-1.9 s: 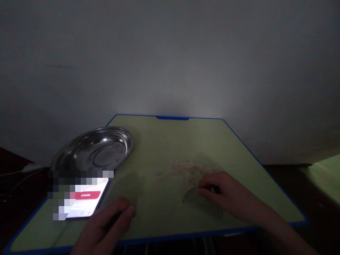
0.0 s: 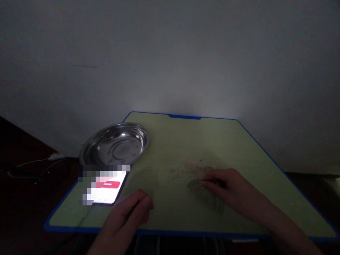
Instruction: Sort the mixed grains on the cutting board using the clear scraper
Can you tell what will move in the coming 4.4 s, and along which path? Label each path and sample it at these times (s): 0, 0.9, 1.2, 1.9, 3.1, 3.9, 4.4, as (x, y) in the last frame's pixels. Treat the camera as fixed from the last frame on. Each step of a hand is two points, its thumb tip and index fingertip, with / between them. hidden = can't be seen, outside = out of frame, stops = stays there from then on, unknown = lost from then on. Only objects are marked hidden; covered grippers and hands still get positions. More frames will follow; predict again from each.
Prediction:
clear semicircular plastic scraper: (207, 194) (185, 182) (182, 192) (184, 180) (182, 187) (172, 207) (177, 212)
left hand: (149, 195)/(147, 215) (138, 211)/(140, 230) (138, 215)/(140, 229) (136, 218)/(139, 229) (137, 216)/(138, 228) (138, 213)/(138, 226) (138, 212)/(138, 226)
right hand: (204, 182)/(205, 191) (183, 170)/(183, 176) (181, 181)/(182, 187) (180, 171)/(180, 177) (177, 178)/(178, 185) (164, 197)/(164, 201) (169, 207)/(169, 210)

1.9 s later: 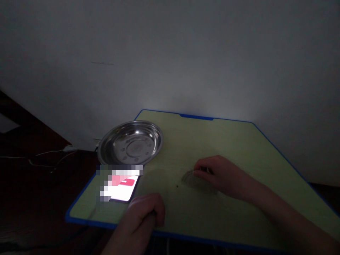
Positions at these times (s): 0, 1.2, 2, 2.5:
clear semicircular plastic scraper: (199, 183) (198, 190) (187, 209) (194, 216)
right hand: (195, 173)/(194, 179) (193, 180)/(193, 187) (180, 199)/(178, 203) (185, 210)/(185, 213)

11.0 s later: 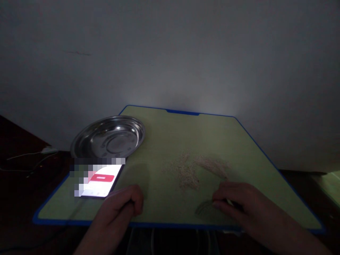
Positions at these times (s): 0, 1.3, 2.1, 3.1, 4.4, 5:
clear semicircular plastic scraper: (215, 213) (217, 195) (216, 200) (220, 197) (220, 211) (213, 217)
right hand: (212, 202)/(213, 213) (215, 183)/(215, 193) (215, 186)/(213, 196) (218, 186)/(217, 196) (217, 200)/(216, 209) (211, 206)/(211, 218)

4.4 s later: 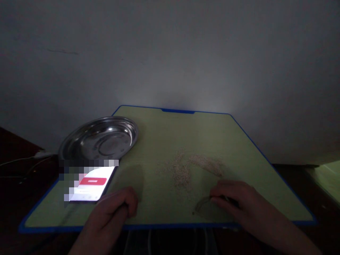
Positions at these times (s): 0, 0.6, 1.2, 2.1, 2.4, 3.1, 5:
clear semicircular plastic scraper: (214, 210) (207, 217) (205, 188) (206, 186) (205, 188) (210, 191) (193, 185)
pile of mixed grains: (188, 169) (188, 169) (188, 169) (186, 169) (186, 168) (186, 168) (183, 164)
right hand: (211, 199)/(211, 208) (205, 206)/(205, 217) (203, 177)/(202, 185) (202, 173)/(203, 183) (202, 179)/(204, 188) (207, 178)/(209, 189) (196, 175)/(193, 180)

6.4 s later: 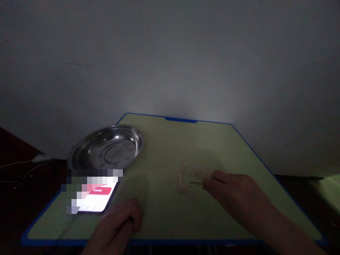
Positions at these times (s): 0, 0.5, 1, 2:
clear semicircular plastic scraper: (205, 185) (206, 205) (195, 203) (204, 187)
right hand: (213, 185)/(210, 193) (220, 208)/(204, 203) (195, 194)/(195, 202) (203, 176)/(203, 182)

